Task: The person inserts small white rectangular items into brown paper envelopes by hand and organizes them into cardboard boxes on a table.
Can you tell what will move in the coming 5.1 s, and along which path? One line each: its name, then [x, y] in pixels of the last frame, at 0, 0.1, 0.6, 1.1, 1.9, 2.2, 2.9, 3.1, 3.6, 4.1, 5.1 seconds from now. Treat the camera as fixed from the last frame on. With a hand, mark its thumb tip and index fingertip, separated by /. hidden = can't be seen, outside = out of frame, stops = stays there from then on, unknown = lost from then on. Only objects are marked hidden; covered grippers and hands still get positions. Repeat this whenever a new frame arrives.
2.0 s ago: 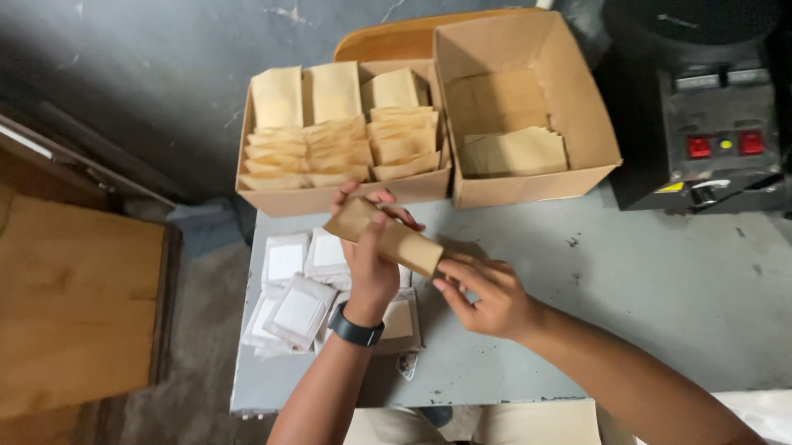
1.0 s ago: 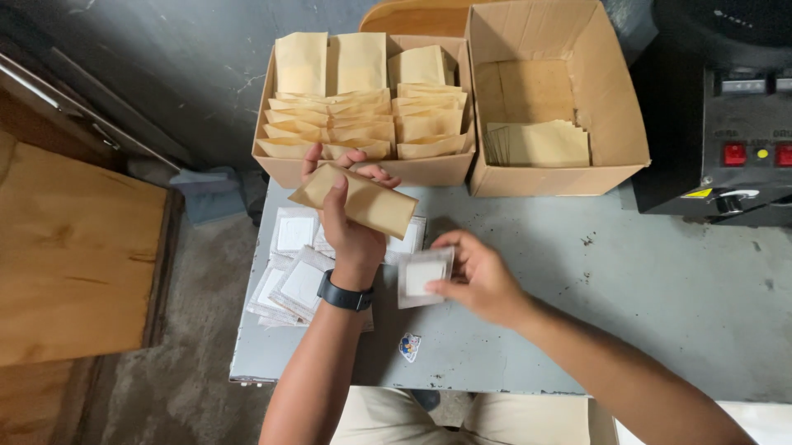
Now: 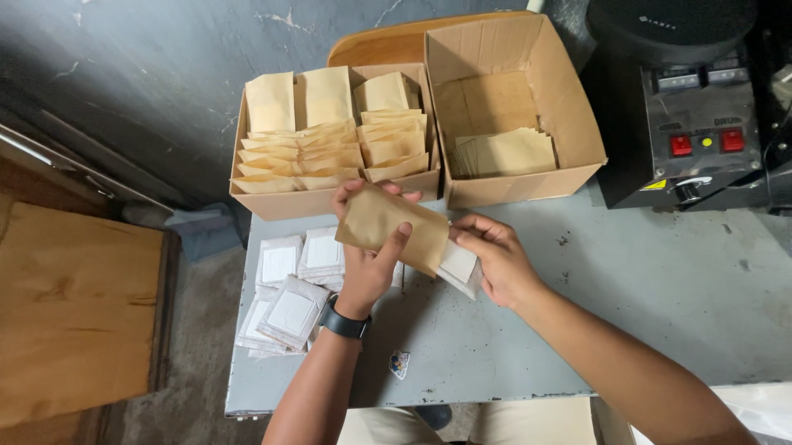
brown paper envelope: [392, 230] [393, 231] [397, 233] [398, 232] [400, 238] [418, 204] [387, 233] [395, 236] [393, 236] [415, 244] [472, 219]
small white sachet: [454, 263] [454, 266] [460, 262] [460, 258] [452, 247] [478, 225] [447, 254] [449, 268] hidden hidden hidden
left hand: [409, 225]/[365, 186] [411, 225]/[365, 186] [417, 228]/[370, 188] [419, 231]/[370, 188] [426, 233]/[371, 201] [409, 228]/[350, 188] [378, 224]/[352, 191] [389, 228]/[364, 191] [388, 226]/[366, 193] [394, 242]/[395, 199] [459, 244]/[449, 229]
right hand: [454, 234]/[450, 228] [451, 238]/[447, 231] [460, 238]/[458, 227] [458, 230]/[458, 221] [460, 220]/[447, 207] [464, 230]/[469, 213] [467, 250]/[450, 256] [459, 249]/[447, 254] [439, 260]/[439, 254] [444, 261]/[452, 265] [490, 211]/[507, 184]

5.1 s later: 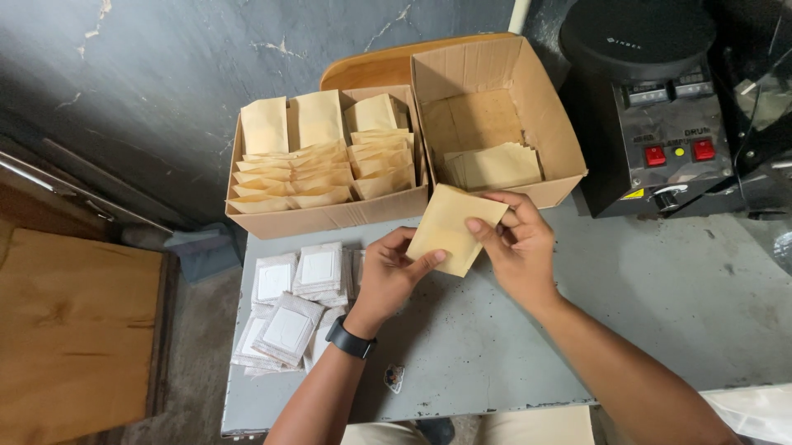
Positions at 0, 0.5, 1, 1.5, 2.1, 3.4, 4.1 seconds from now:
brown paper envelope: [455, 230] [454, 247] [444, 260] [431, 258] [439, 262] [433, 212] [495, 188]
left hand: [444, 254]/[434, 241] [455, 252]/[449, 259] [442, 246]/[433, 260] [419, 234]/[419, 253] [429, 236]/[430, 259] [423, 233]/[423, 242] [451, 259]/[451, 269]
right hand: [471, 222]/[487, 195] [459, 225]/[460, 241] [456, 238]/[459, 259] [439, 251]/[445, 272] [455, 240]/[459, 266] [440, 248]/[451, 269] [510, 191]/[506, 190]

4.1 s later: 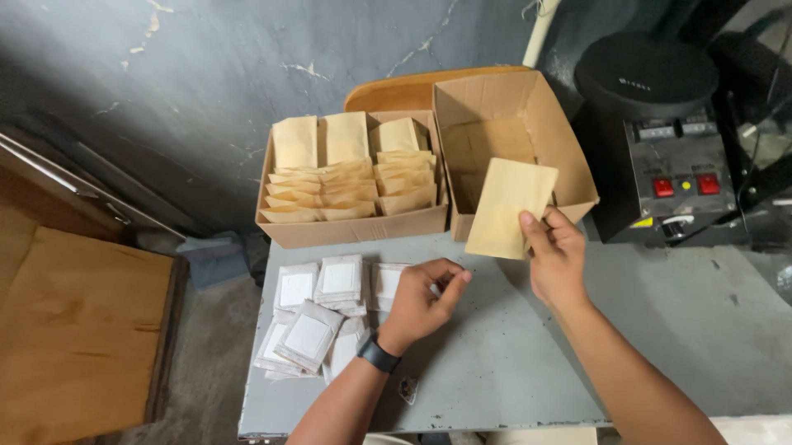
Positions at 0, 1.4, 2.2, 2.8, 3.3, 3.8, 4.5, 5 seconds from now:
brown paper envelope: [511, 209] [403, 206] stops
brown paper envelope: [515, 190] [515, 190] [506, 198] [515, 180] [455, 272] [418, 326] [413, 403] outside
left hand: [469, 273]/[468, 283] [482, 296]/[480, 302] [484, 296]/[479, 305] [481, 290]/[475, 301] [432, 257]/[434, 262] [414, 310]/[394, 326] [392, 387]/[398, 396] outside
right hand: [525, 213]/[521, 212] [429, 199]/[433, 192] [514, 211]/[508, 181] [528, 160]/[532, 157] [482, 261]/[486, 257] [448, 317]/[429, 293] [432, 399]/[408, 384] outside

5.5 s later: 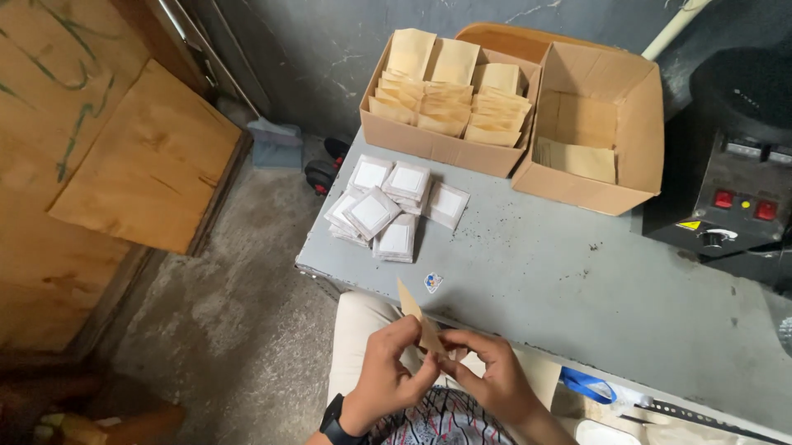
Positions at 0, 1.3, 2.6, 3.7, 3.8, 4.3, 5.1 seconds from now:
brown paper envelope: [420, 320] [389, 285] [368, 284] [316, 275] [317, 273] [324, 245] [416, 225]
small white sachet: [370, 213] [370, 213] [370, 213] [370, 213] [365, 218] [395, 205] [470, 280]
left hand: [433, 350]/[417, 359] [378, 266]/[368, 233] [368, 265]/[351, 240] [305, 260]/[299, 245] [306, 259]/[300, 242] [311, 234]/[300, 214] [402, 204]/[393, 181]
right hand: [444, 361]/[434, 342] [425, 310]/[435, 316] [383, 336]/[383, 313] [391, 220]/[348, 202] [392, 214]/[351, 201] [404, 209]/[406, 201] [463, 257]/[462, 258]

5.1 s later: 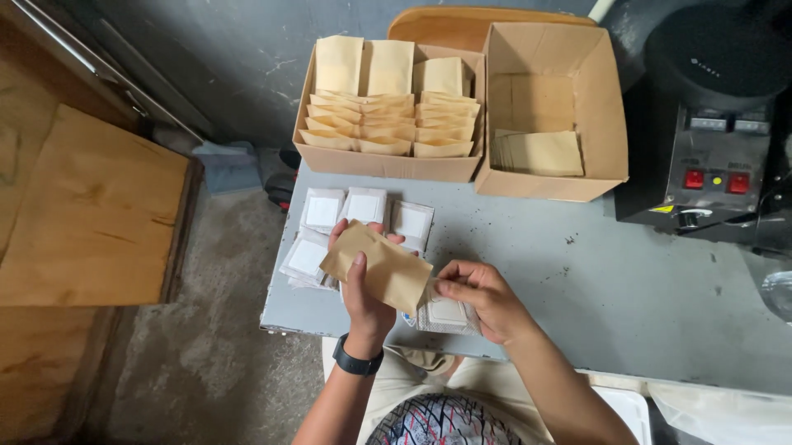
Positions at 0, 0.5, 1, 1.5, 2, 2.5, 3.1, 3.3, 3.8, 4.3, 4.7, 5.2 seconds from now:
brown paper envelope: [377, 268] [382, 275] [377, 284] [374, 285] [378, 287] [382, 288] [385, 295] [408, 262] [371, 273] [373, 289] [374, 290] [382, 293]
small white sachet: [447, 310] [450, 309] [445, 315] [442, 314] [441, 313] [441, 312] [443, 316] [467, 297] [412, 314] [397, 330] [398, 334] [410, 339]
left hand: [356, 252]/[344, 221] [361, 263]/[349, 230] [358, 273]/[341, 239] [358, 277]/[338, 242] [370, 280]/[342, 243] [372, 279]/[344, 247] [391, 292]/[338, 248] [403, 280]/[351, 242] [374, 263]/[355, 230] [360, 270]/[363, 248] [356, 273]/[348, 245] [368, 277]/[370, 253]
right hand: [435, 287]/[434, 287] [441, 285]/[442, 281] [435, 287]/[436, 284] [435, 286]/[436, 283] [436, 289]/[438, 284] [439, 287]/[441, 282] [429, 316]/[423, 294] [442, 295]/[441, 290] [428, 318]/[420, 315] [412, 319]/[405, 320] [408, 333]/[405, 320] [423, 334]/[417, 324]

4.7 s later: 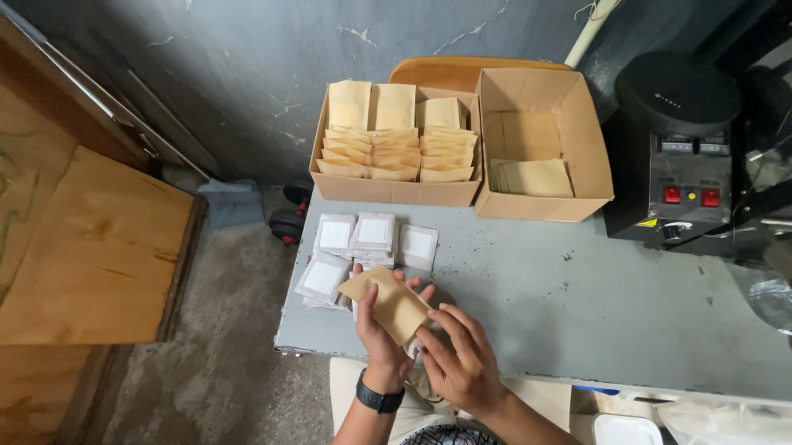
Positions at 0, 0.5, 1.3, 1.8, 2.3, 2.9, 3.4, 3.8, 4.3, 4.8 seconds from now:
brown paper envelope: [389, 303] [397, 305] [410, 340] [410, 335] [415, 342] [431, 338] [417, 310] [412, 301] [412, 296] [447, 281]
left hand: [372, 285]/[362, 262] [384, 288]/[384, 267] [385, 319]/[384, 299] [390, 315]/[385, 297] [404, 325]/[381, 301] [418, 319]/[407, 296] [413, 299]/[402, 277] [394, 285]/[378, 251] [389, 295]/[396, 266] [443, 301]/[436, 284]
right hand: [424, 340]/[421, 328] [438, 341]/[433, 331] [453, 385]/[450, 371] [449, 372]/[446, 360] [458, 370]/[441, 352] [477, 359]/[477, 367] [456, 329]/[454, 332] [449, 322]/[453, 329] [445, 312]/[431, 295] [461, 290]/[460, 289]

